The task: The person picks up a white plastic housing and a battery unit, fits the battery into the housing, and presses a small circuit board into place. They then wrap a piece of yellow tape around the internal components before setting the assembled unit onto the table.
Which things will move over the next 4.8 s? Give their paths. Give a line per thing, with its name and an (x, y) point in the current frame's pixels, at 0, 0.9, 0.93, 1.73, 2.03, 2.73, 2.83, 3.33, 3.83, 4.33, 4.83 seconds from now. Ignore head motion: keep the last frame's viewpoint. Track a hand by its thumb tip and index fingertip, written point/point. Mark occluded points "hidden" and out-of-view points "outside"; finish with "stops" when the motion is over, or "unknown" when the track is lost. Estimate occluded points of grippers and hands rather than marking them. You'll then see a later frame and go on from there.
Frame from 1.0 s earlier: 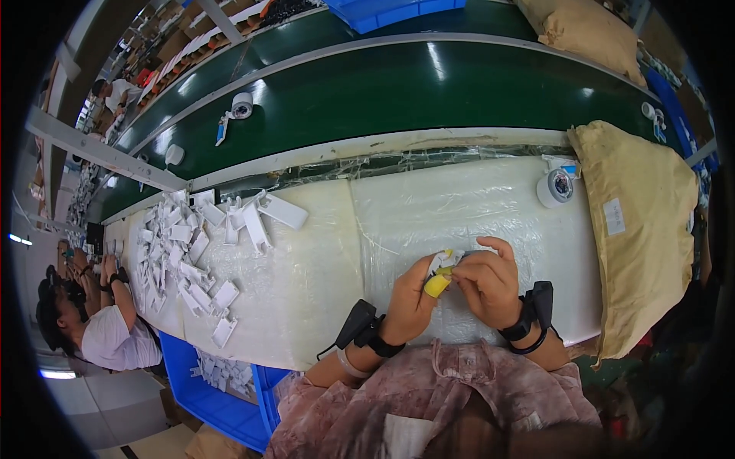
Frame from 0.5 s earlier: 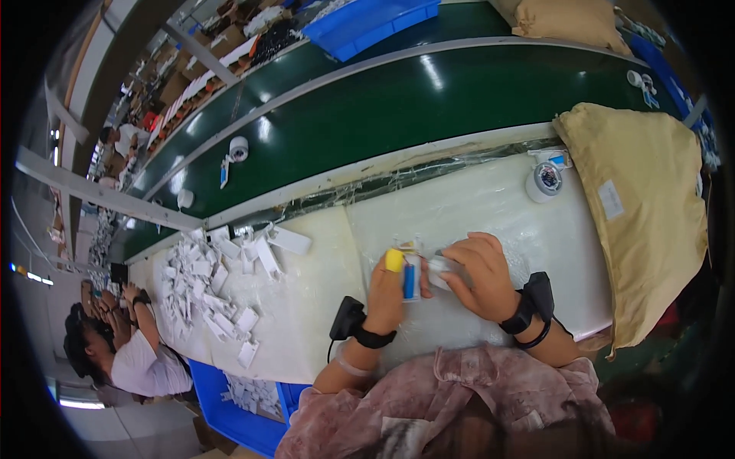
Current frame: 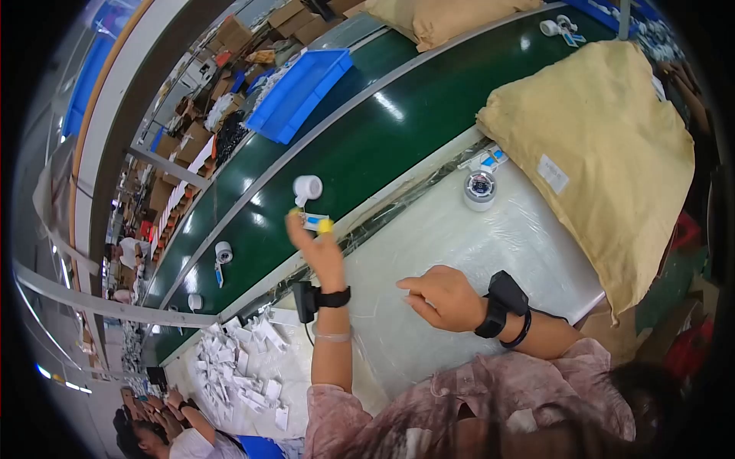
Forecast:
white camera housing with blue battery base: (308, 201) (280, 203) stops
white camera housing with blue battery base: (482, 182) (432, 220) (425, 229) (420, 280) (416, 302) (399, 318) stops
left hand: (329, 226)/(304, 213) (434, 250)/(408, 219) (426, 260)/(400, 228) (418, 319)/(397, 286) (410, 304)/(381, 279) (387, 313)/(377, 289) (376, 312)/(372, 289) (392, 310)/(399, 290) (397, 321)/(388, 297) (404, 323)/(401, 298) (407, 327)/(402, 300)
right hand: (411, 299)/(402, 283) (418, 289)/(413, 274) (417, 290)/(413, 277) (417, 267)/(414, 274) (418, 280)/(413, 297) (422, 319)/(425, 317) (421, 316)/(420, 312) (417, 302)/(412, 296) (417, 306)/(412, 304) (416, 313)/(410, 309) (416, 313)/(410, 311)

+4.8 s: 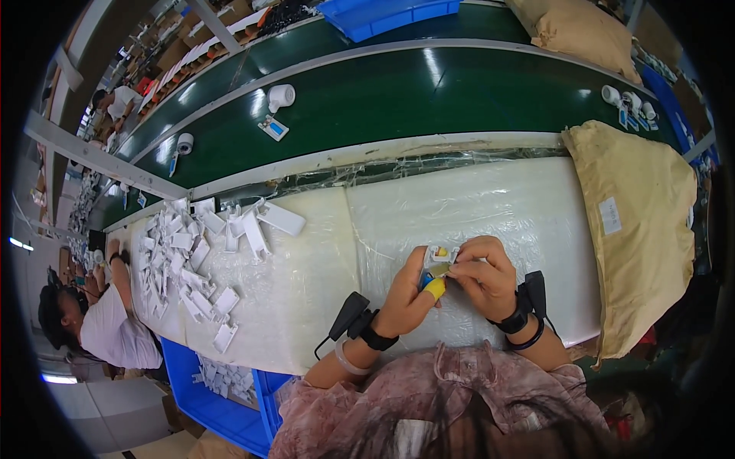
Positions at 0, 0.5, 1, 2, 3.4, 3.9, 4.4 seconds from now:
white camera housing with blue battery base: (441, 271) (441, 269) (442, 268) (442, 266) (382, 120) (380, 127) (380, 127)
left hand: (434, 285)/(441, 255) (432, 286)/(436, 255) (441, 282)/(442, 253) (432, 271)/(443, 255) (318, 107)/(329, 111) (363, 146)/(351, 137) (413, 221)/(417, 198)
right hand: (454, 274)/(456, 271) (453, 274)/(456, 269) (454, 275)/(457, 269) (453, 276)/(455, 267) (468, 227)/(468, 218) (467, 220)/(467, 213) (457, 202)/(457, 192)

